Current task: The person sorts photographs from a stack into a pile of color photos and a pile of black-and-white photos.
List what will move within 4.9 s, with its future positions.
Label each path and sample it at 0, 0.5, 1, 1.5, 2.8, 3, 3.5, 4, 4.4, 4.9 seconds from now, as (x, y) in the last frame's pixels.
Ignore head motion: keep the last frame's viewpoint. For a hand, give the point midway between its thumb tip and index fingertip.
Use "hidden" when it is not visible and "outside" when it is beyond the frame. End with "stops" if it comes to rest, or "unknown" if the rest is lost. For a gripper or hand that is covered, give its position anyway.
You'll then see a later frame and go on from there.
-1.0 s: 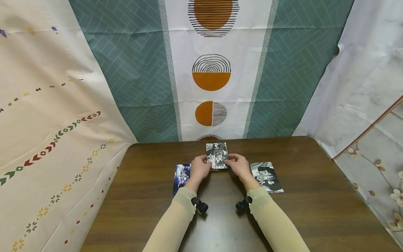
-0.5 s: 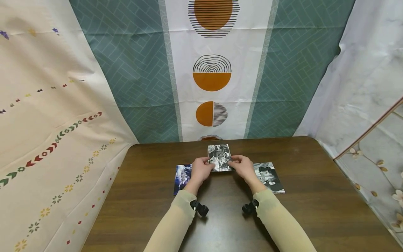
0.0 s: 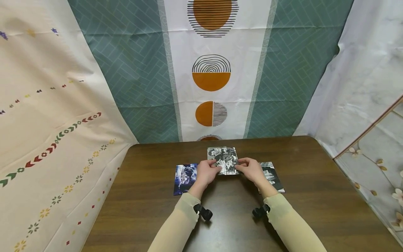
black-and-white group photo: (227, 161) (235, 164) (249, 168) (262, 172) (266, 177) stops
left hand: (217, 164) (225, 169) (238, 174) (251, 178) (255, 185) (255, 185) (255, 184) (255, 184) (247, 176) (218, 163)
right hand: (235, 164) (244, 167) (258, 171) (271, 175) (276, 180) (276, 180) (276, 180) (277, 178) (271, 172) (238, 166)

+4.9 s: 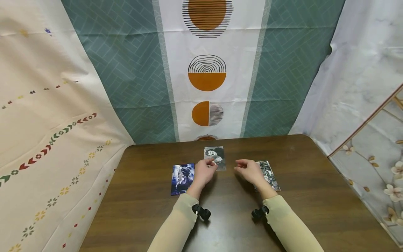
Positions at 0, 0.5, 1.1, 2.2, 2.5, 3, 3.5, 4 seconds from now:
black-and-white portrait photo of two people: (215, 158) (214, 159) (214, 158) (214, 158) (217, 160) (242, 167) (261, 174) (262, 176)
left hand: (214, 163) (206, 159) (205, 162) (204, 166) (208, 164) (233, 175) (249, 185) (252, 186)
right hand: (235, 165) (223, 160) (222, 160) (221, 161) (224, 161) (251, 168) (269, 175) (272, 177)

